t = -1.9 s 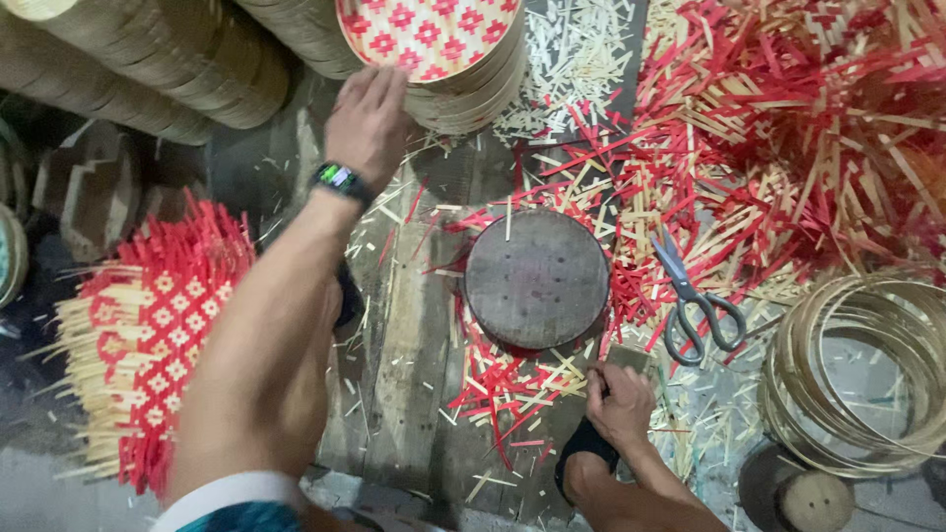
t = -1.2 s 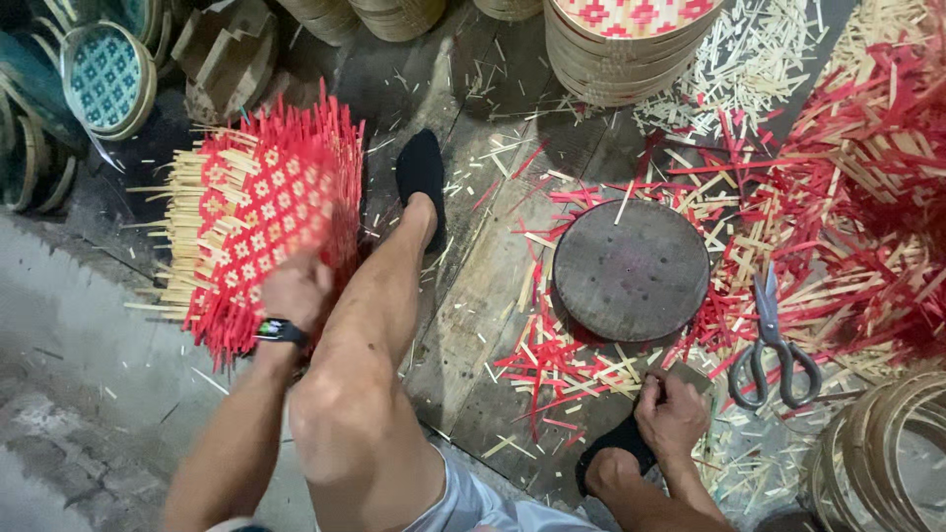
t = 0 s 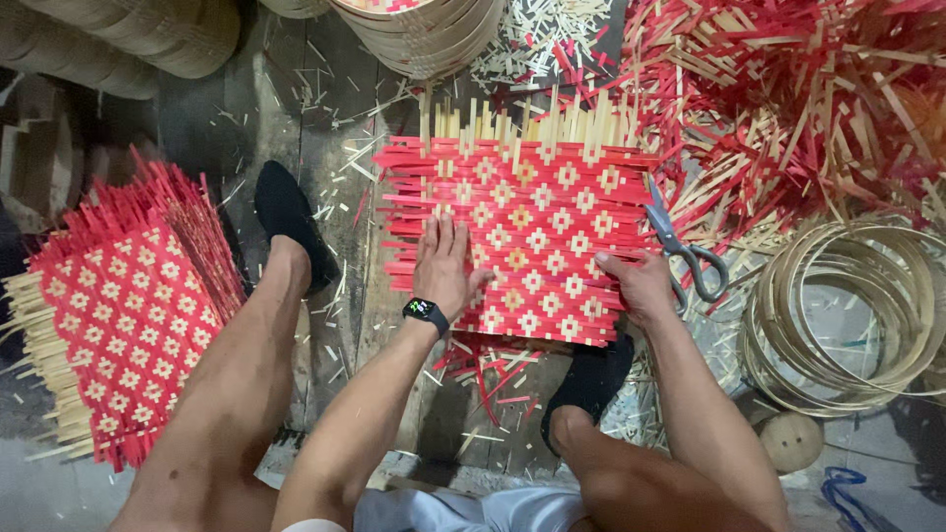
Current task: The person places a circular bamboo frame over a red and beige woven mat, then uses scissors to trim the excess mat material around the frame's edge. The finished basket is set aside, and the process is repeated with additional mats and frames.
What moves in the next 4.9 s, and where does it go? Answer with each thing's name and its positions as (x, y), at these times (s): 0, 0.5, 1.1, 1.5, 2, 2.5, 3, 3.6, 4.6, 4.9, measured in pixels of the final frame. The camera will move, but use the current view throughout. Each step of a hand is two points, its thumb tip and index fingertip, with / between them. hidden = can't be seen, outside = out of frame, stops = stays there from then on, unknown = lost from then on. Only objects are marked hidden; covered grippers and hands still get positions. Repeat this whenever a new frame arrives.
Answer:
circular bamboo frame: hidden hidden hidden hidden hidden hidden hidden hidden (922, 300) outside
stack of finished woven baskets: (421, 33) (421, 33) outside (427, 0) stops
left hand: (491, 272)/(460, 222) (430, 182)/(416, 172) (371, 43)/(407, 47) (384, 20)/(369, 28) (478, 276)/(448, 219) (501, 294)/(489, 272) (498, 313)/(494, 310) (498, 307)/(498, 305) (558, 342)/(560, 341) (579, 293)/(583, 285)
right hand: (601, 257)/(604, 247) (598, 255)/(602, 248) (608, 283)/(608, 279) (606, 275)/(608, 272) (592, 249)/(598, 240) (589, 254)/(593, 246) (592, 251)/(596, 241) (700, 260)/(726, 252) (916, 365)/(918, 358) outside

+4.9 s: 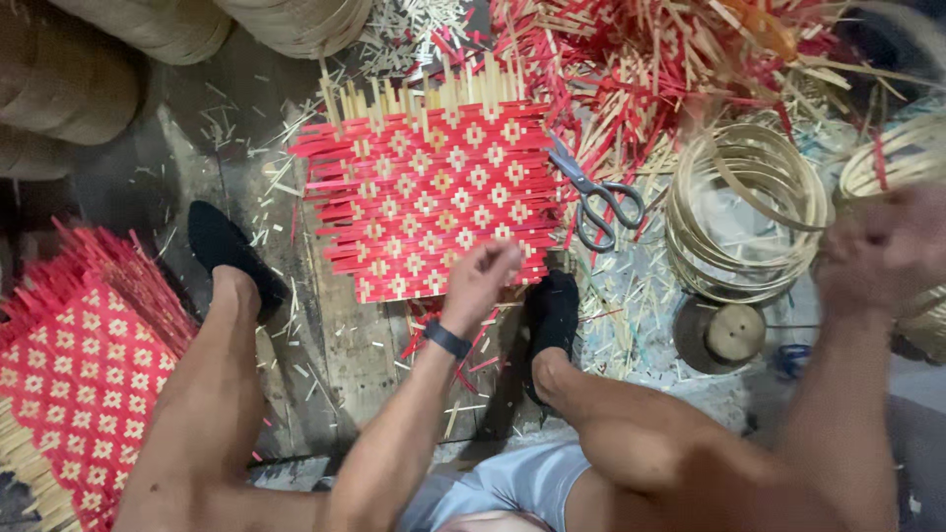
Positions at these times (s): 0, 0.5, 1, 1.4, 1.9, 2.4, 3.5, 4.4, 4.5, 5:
circular bamboo frame: (872, 103) (539, 193) (480, 210) (485, 218) (465, 190) (457, 214) (458, 216) (467, 233) stops
left hand: (512, 254)/(516, 248) (424, 186)/(448, 186) (366, 181)/(392, 188) (377, 204)/(391, 218) (352, 195)/(357, 196) (387, 227)/(380, 224) (387, 231)/(378, 226) (433, 162)/(432, 161) (433, 162)/(433, 161) (437, 163)/(439, 154)
right hand: (879, 196)/(859, 208) (654, 172)/(626, 181) (554, 288)/(547, 262) (579, 158)/(573, 189) (560, 177)/(558, 169) (524, 196)/(532, 192) (527, 195)/(532, 191) (444, 288)/(423, 244) (451, 298)/(430, 249) (421, 297)/(416, 260)

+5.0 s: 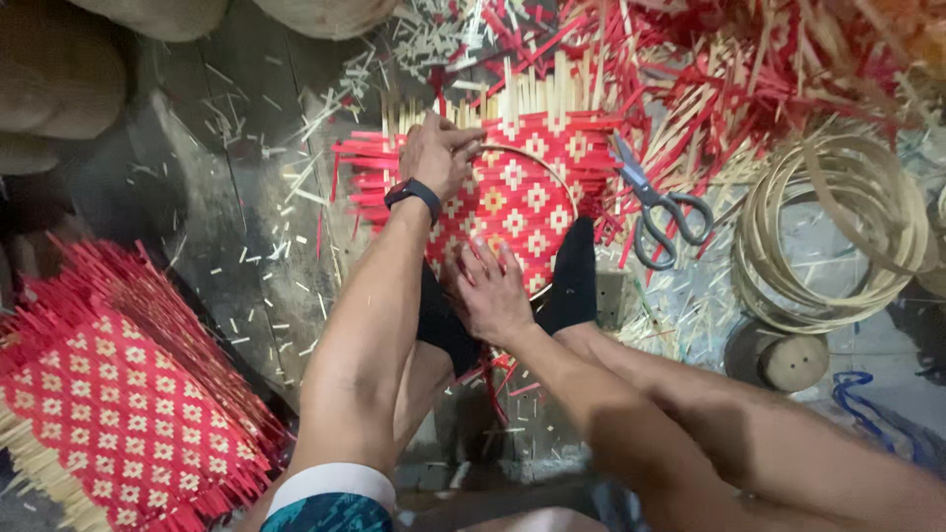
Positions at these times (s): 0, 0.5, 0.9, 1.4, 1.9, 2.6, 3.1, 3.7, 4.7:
red and beige woven mat: (506, 199) (489, 222) (492, 226) (485, 232) (483, 239) (481, 232) (481, 182) (483, 208) (491, 239)
circular bamboo frame: (500, 225) (490, 237) (491, 235) (488, 231) (485, 237) (484, 227) (481, 182) (483, 212) (489, 226)
left hand: (477, 145)/(479, 134) (475, 155)/(462, 161) (475, 151)/(471, 152) (446, 144)/(443, 134) (422, 194)/(420, 191) (411, 205)/(412, 209) (393, 208)/(384, 199) (386, 189)/(399, 187) (444, 240)/(402, 213)
right hand: (456, 297)/(451, 257) (504, 152)/(507, 154) (524, 154)/(535, 163) (452, 144)/(456, 134) (425, 163)/(461, 154) (434, 156)/(462, 156) (711, 192)/(737, 162) (547, 199)/(568, 204) (487, 231)/(450, 219)

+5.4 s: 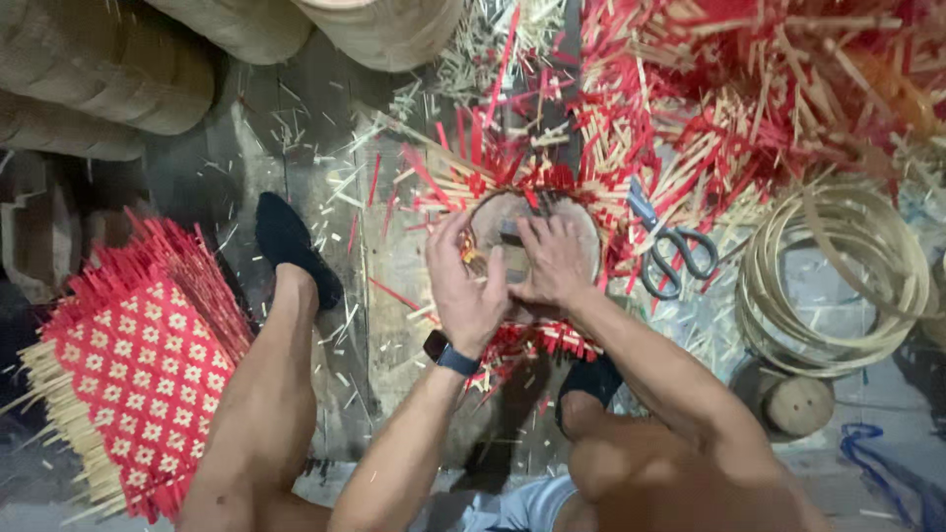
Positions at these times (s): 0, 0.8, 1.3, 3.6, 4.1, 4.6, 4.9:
round wooden mold: (532, 251) (531, 245) (531, 244) (528, 259) (522, 263) stops
grey scissors: (664, 239) (671, 268) (632, 262) (585, 216) (589, 224) (584, 228) (607, 236)
left hand: (494, 253)/(460, 220) (567, 287)/(530, 222) (571, 278)/(539, 223) (533, 320)/(547, 261) (561, 286)/(523, 233) (553, 290)/(527, 234) (543, 307)/(541, 248)
right hand: (508, 291)/(518, 221) (661, 306)/(676, 302) (629, 280)/(655, 283) (633, 219)/(635, 213) (616, 249)/(627, 231) (610, 242)/(620, 231) (620, 247)/(642, 236)

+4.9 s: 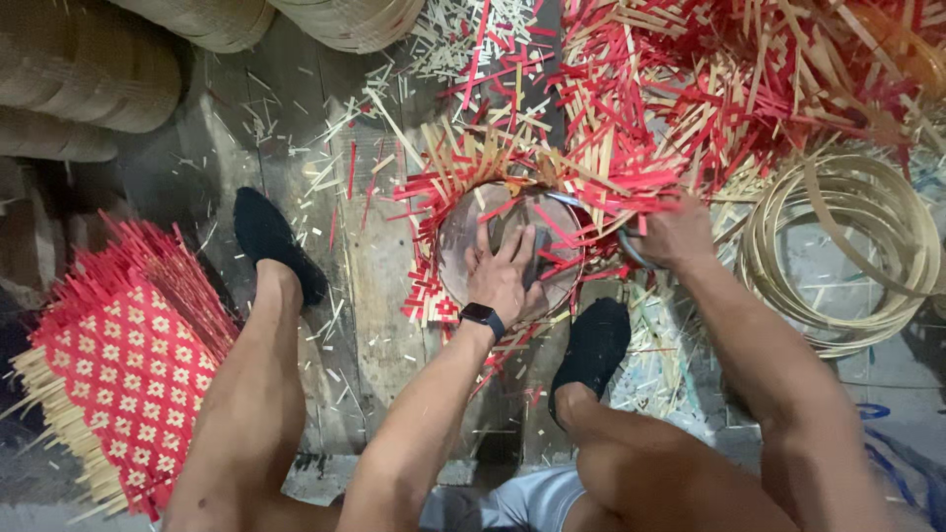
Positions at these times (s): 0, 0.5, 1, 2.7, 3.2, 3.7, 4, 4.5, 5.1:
red and beige woven mat: (506, 248) (515, 249) (509, 258) (497, 265) (497, 267) (499, 267) (497, 268) (495, 274) (496, 277)
circular bamboo frame: (510, 253) (518, 254) (514, 261) (497, 265) (497, 267) (499, 267) (497, 268) (495, 274) (496, 277)
round wooden mold: (510, 253) (518, 254) (514, 261) (497, 265) (497, 267) (499, 267) (497, 268) (495, 274) (496, 277)
grey scissors: (599, 214) (595, 205) (586, 207) (594, 215) (592, 212) (592, 216) (548, 206) (628, 171) (669, 243)
left hand: (535, 291)/(530, 229) (538, 294)/(496, 223) (513, 293)/(507, 224) (513, 307)/(487, 246) (528, 293)/(466, 231) (514, 308)/(480, 227) (500, 302)/(481, 232) (502, 313)/(493, 235) (525, 308)/(456, 254)
right hand: (614, 225)/(637, 213) (619, 213)/(624, 195) (597, 214)/(614, 177) (621, 217)/(624, 204) (621, 216)/(635, 198) (610, 226)/(618, 203) (588, 207)/(597, 198) (643, 176)/(655, 169) (669, 256)/(687, 254)

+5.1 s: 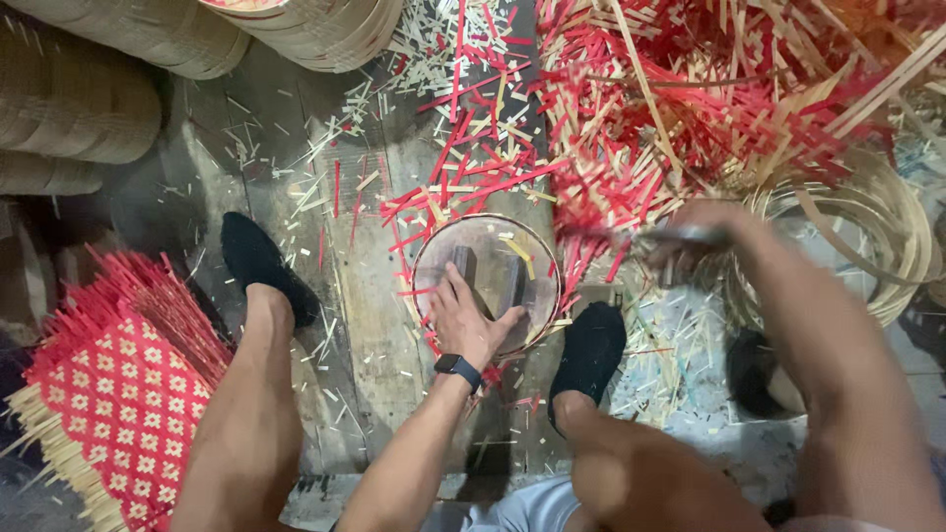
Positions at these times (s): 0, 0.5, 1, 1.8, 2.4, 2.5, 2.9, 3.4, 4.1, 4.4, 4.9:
red and beige woven mat: (486, 284) (492, 287) (496, 297) (495, 276) (503, 242) (503, 242) (476, 212) (497, 207) (443, 236) (478, 237) (482, 188)
circular bamboo frame: (486, 284) (492, 287) (496, 297) (495, 276) (503, 242) (503, 242) (487, 214) (500, 206) (443, 236) (478, 237) (482, 188)
round wooden mold: (486, 284) (492, 287) (496, 297) (495, 276) (503, 242) (502, 242) (505, 220) (563, 232) (530, 214) stops
grey scissors: (658, 239) (642, 201) (633, 196) stops
left hand: (518, 312)/(445, 263) (486, 228)/(478, 209) (497, 237)/(496, 221) (432, 247)/(427, 242) (476, 302)/(481, 308) (476, 302)/(479, 307) (471, 292)/(445, 269) (457, 250)/(438, 222) (347, 215)/(363, 227) (400, 198)/(400, 191) (505, 288)/(513, 249)
right hand: (659, 252)/(678, 248) (631, 230)/(662, 220) (547, 270)/(553, 271) (558, 252)/(565, 246) (570, 257)/(576, 258) (569, 257)/(576, 258) (519, 232)/(546, 205) (609, 230)/(572, 227) (580, 254)/(558, 258) (566, 292)/(568, 289) (556, 300)/(565, 300)

